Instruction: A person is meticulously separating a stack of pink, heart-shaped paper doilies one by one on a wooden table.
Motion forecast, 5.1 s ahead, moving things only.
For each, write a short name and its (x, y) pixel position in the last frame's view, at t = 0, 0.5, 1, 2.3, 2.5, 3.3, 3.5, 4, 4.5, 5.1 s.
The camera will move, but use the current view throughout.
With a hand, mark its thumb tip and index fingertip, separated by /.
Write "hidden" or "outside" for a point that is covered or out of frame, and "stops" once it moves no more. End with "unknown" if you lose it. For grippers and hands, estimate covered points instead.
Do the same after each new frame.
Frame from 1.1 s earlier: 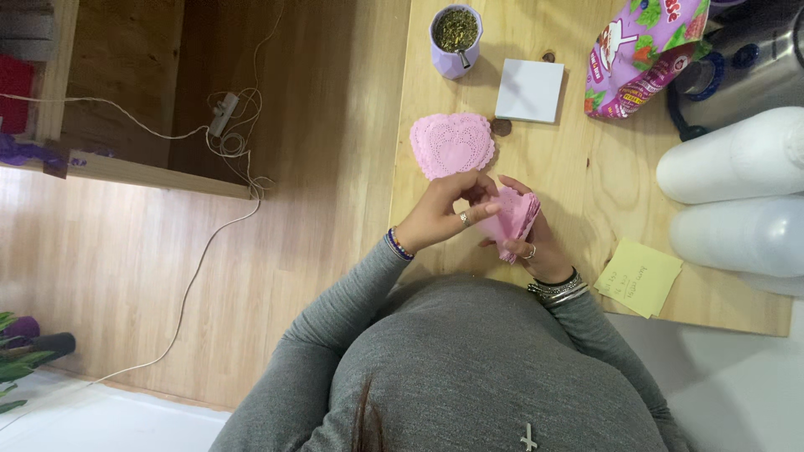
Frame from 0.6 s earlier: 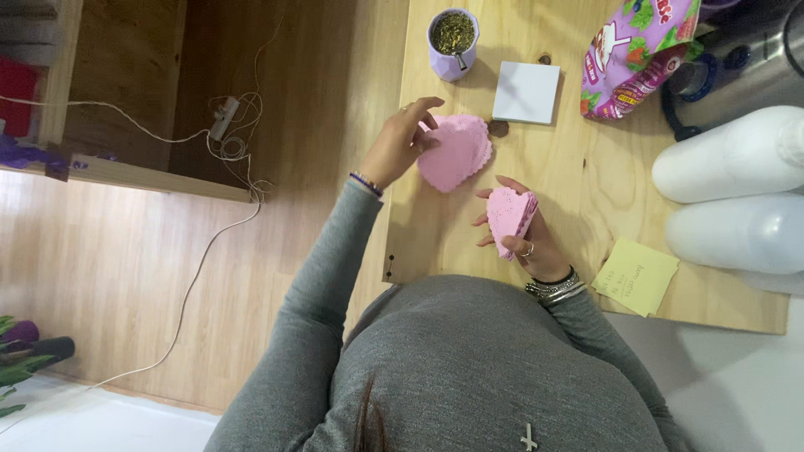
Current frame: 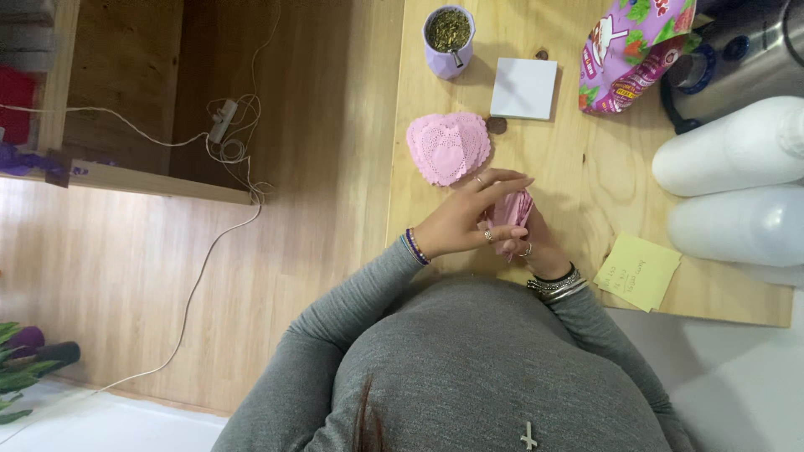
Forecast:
stack of pink heart doilies: (513, 216) (512, 218) (513, 219) (519, 210) (516, 211) (513, 212) (516, 215) (521, 214) (527, 208) (509, 217)
pink heart paper doily: hidden hidden (501, 218) (446, 146) (440, 147) (443, 147) (443, 147) (443, 147) hidden hidden
pink heart paper doily: hidden hidden hidden hidden hidden hidden (504, 213) (500, 211) (445, 147) (444, 147)
left hand: (523, 235)/(529, 184) (515, 228)/(521, 188) (503, 212)/(502, 207) (423, 139)/(405, 119) (422, 151)/(410, 132) (509, 224)/(500, 208) (505, 218)/(501, 206) (493, 203)/(489, 197) (431, 140)/(415, 131) (525, 235)/(530, 186)
right hand: (490, 238)/(495, 179) (495, 237)/(508, 178) (492, 240)/(496, 175) (511, 224)/(510, 170) (507, 228)/(509, 171) (489, 238)/(500, 174) (489, 238)/(499, 172) (498, 235)/(503, 172) (517, 225)/(520, 167) (494, 250)/(506, 166)

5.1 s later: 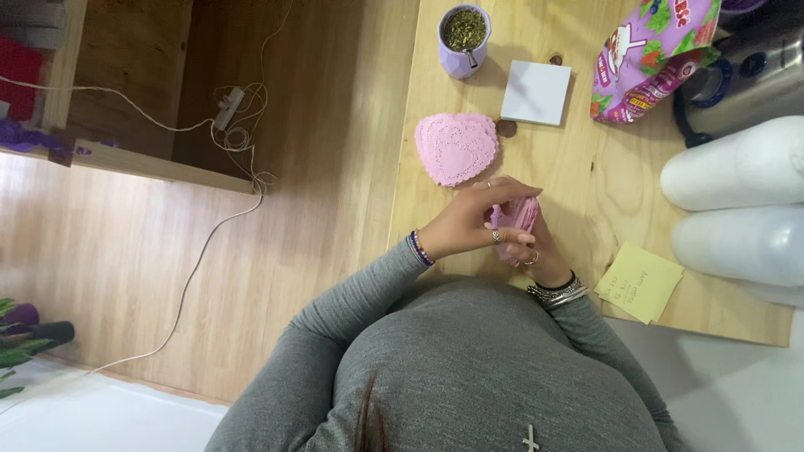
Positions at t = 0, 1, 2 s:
left hand: (533, 242)/(542, 193) (528, 235)/(534, 192) (521, 227)/(515, 207)
right hand: (500, 254)/(516, 171) (541, 275)/(553, 200) (502, 251)/(508, 179)

